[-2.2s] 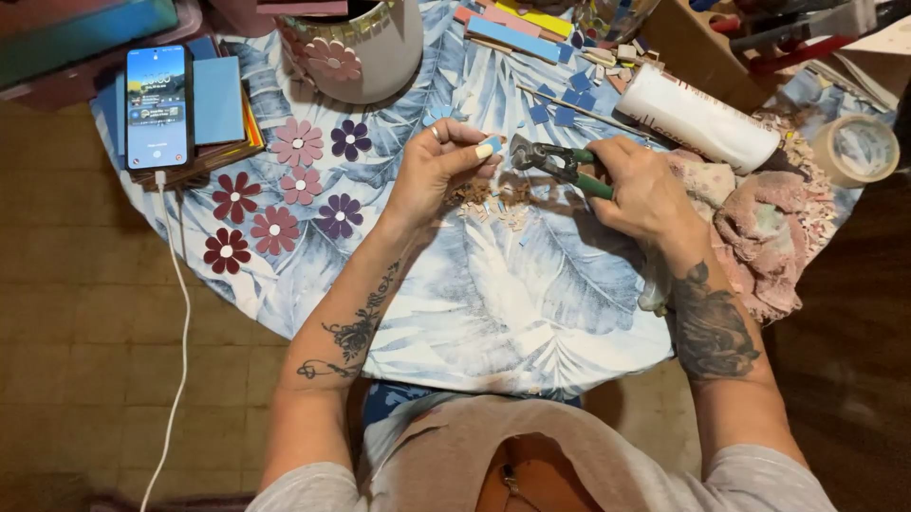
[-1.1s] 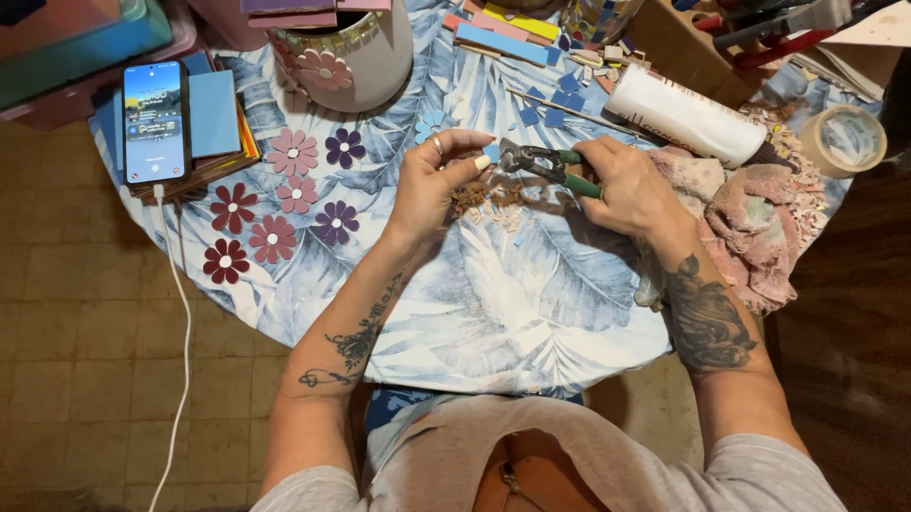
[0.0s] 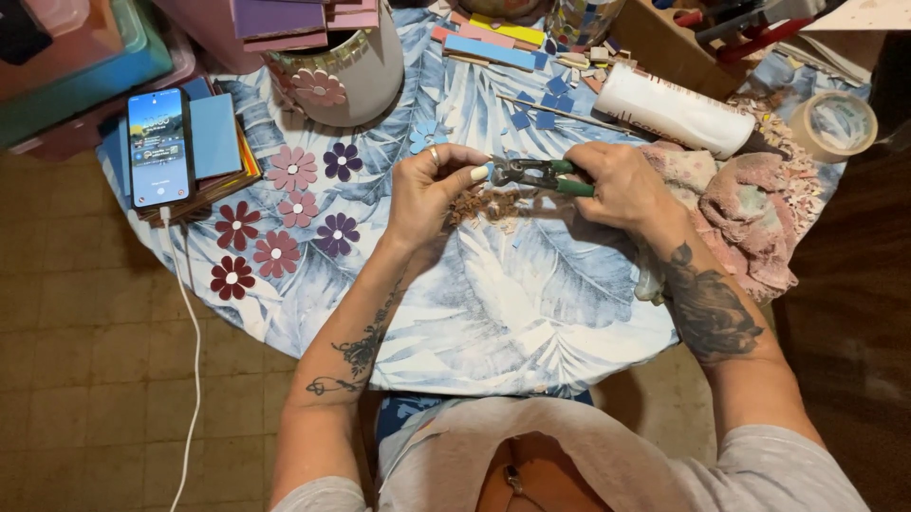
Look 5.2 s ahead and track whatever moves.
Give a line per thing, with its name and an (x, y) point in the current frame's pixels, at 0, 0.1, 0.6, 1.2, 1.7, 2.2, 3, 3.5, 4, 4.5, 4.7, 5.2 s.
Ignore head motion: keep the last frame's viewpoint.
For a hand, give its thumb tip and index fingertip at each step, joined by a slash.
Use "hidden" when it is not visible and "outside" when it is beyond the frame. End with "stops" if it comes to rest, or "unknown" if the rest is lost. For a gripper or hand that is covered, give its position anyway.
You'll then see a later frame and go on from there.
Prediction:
left hand: (486, 172)/(485, 156) (485, 171)/(484, 157) (481, 172)/(478, 148) (479, 181)/(480, 170) (481, 184)/(482, 170) (478, 178)/(481, 159) (481, 180)/(485, 164) (476, 184)/(486, 172) stops
right hand: (567, 186)/(576, 176) (564, 184)/(565, 169) (567, 191)/(563, 162) (569, 191)/(564, 172) (565, 195)/(570, 179) (564, 191)/(558, 167) (563, 193)/(573, 181) (563, 194)/(556, 173) (573, 200)/(570, 184) (562, 197)/(556, 172) (563, 194)/(561, 178) (562, 195)/(558, 179)

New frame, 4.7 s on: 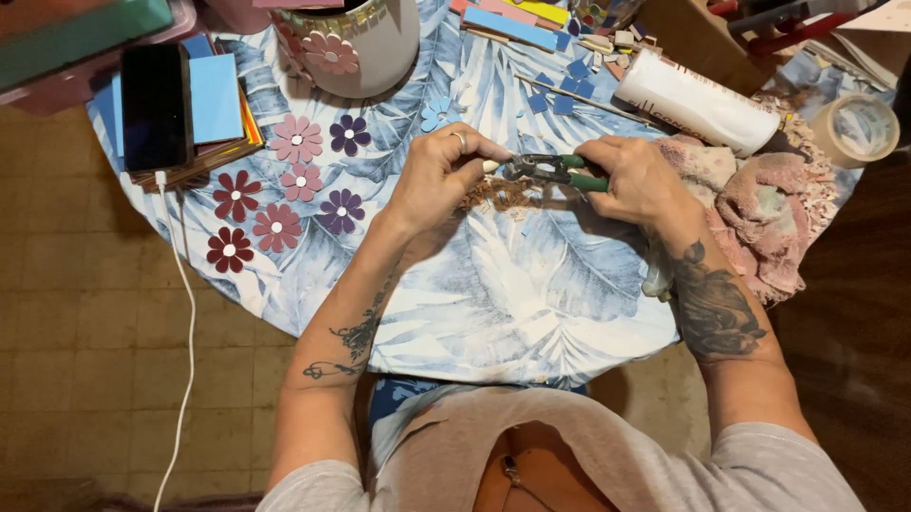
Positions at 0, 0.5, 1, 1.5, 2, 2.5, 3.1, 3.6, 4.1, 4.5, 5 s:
small light blue tile piece: (500, 166) (500, 166) (500, 173) (497, 182) (495, 185) (504, 155) stops
left hand: (489, 165)/(505, 156) (488, 165)/(504, 157) (490, 171)/(495, 155) (487, 179)/(493, 167) stops

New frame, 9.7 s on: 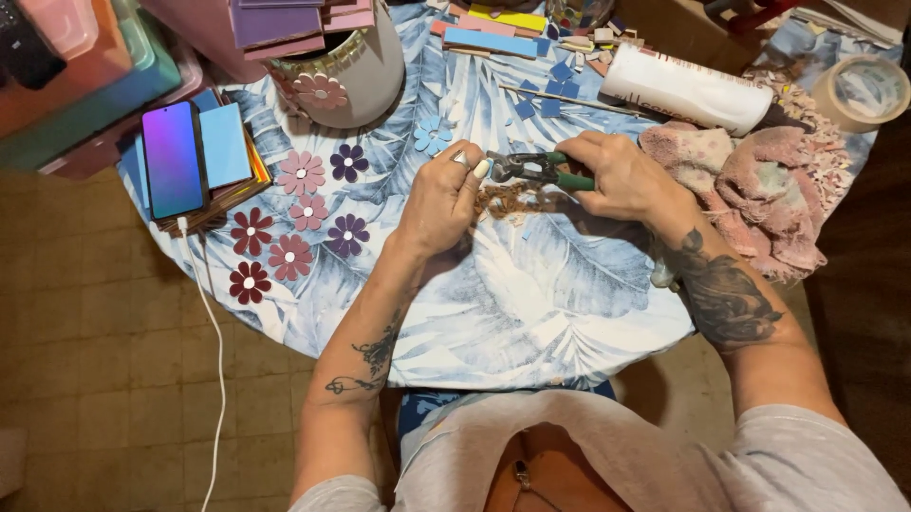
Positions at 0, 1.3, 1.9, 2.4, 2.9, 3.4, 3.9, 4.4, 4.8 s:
green-handled tile nippers: (542, 168) (545, 171) (585, 145) (572, 171) (566, 187) (566, 186) (549, 160) (540, 177) (541, 178)
small light blue tile piece: (490, 164) (489, 171) (509, 192) (532, 205) (531, 202) (531, 201) (477, 166) (481, 172) (482, 175)
left hand: (480, 162)/(481, 180) (482, 173)/(479, 184) (505, 188)/(501, 196) (525, 205)/(522, 214) (527, 192)/(529, 214) (527, 186)/(522, 220) (471, 161)/(475, 177) (473, 166)/(475, 182) (475, 169)/(476, 183)
right hand: (571, 188)/(561, 159) (564, 184)/(565, 169) (549, 192)/(546, 166) (540, 198)/(540, 177) (536, 208)/(538, 178) (529, 210)/(542, 170) (569, 189)/(557, 155) (570, 201)/(554, 167) (561, 193)/(554, 170)

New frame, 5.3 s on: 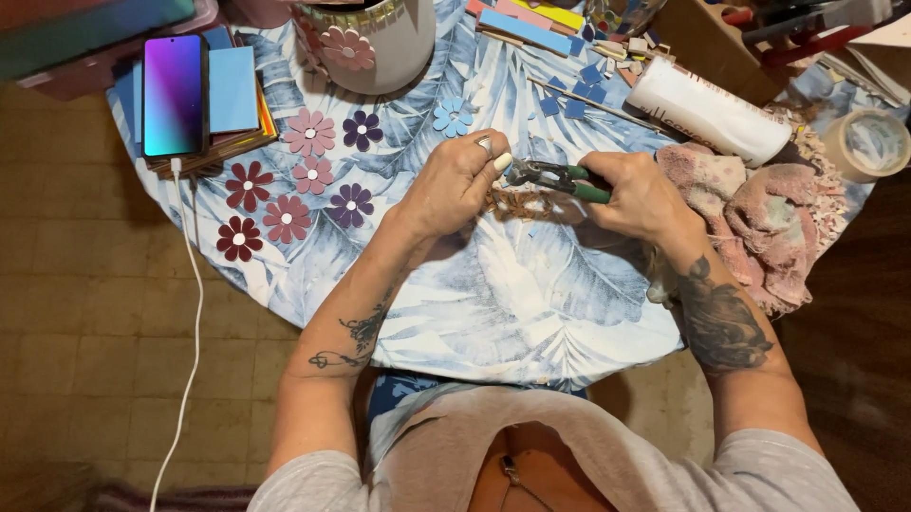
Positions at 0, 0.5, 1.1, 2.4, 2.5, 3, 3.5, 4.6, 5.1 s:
green-handled tile nippers: (559, 176) (560, 174) (560, 176) (562, 174) (563, 174) (564, 173) (560, 174) (553, 205) (539, 279)
left hand: (501, 156)/(501, 174) (502, 150)/(503, 169) (505, 148)/(502, 169) (506, 148)/(504, 170) (506, 148)/(504, 170) (505, 147)/(501, 169) (504, 160)/(504, 170) (503, 147)/(493, 158) (512, 164)/(517, 157)
right hand: (576, 194)/(577, 180) (584, 198)/(571, 166) (580, 190)/(574, 172) (577, 189)/(576, 176) (577, 190)/(576, 176) (576, 189)/(575, 178) (583, 196)/(575, 164) (577, 238)/(571, 186) (530, 321)/(539, 237)

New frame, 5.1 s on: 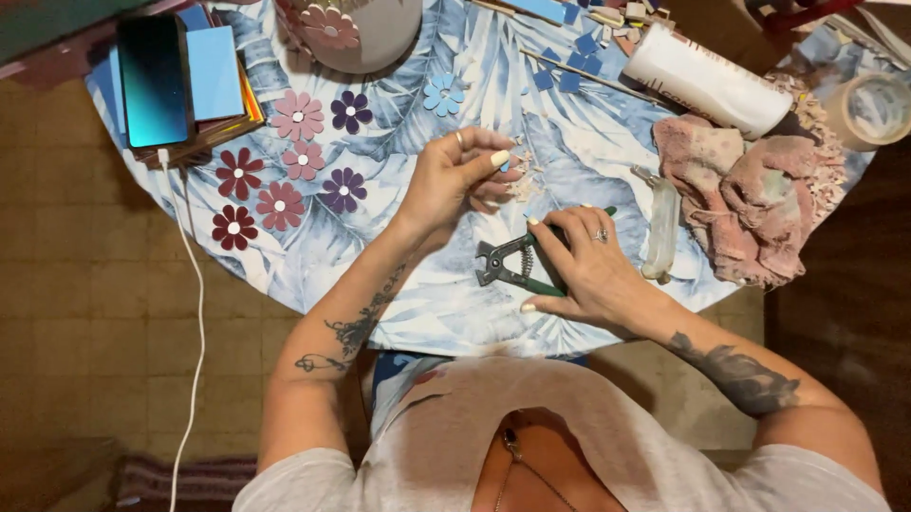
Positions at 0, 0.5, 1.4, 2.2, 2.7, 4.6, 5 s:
small light blue tile piece: (505, 165) (507, 159) (459, 72) (453, 77) (448, 82) (440, 72) hidden
left hand: (501, 154)/(506, 145) (487, 150)/(508, 138) (439, 151)/(456, 135) (441, 146)/(440, 153) (439, 148)/(440, 150) (493, 196)/(512, 185) (431, 142)/(428, 91)
right hand: (523, 306)/(531, 223) (538, 164)/(519, 145) (472, 75)/(466, 63) (467, 77)/(464, 66) (463, 77)/(451, 70) unknown

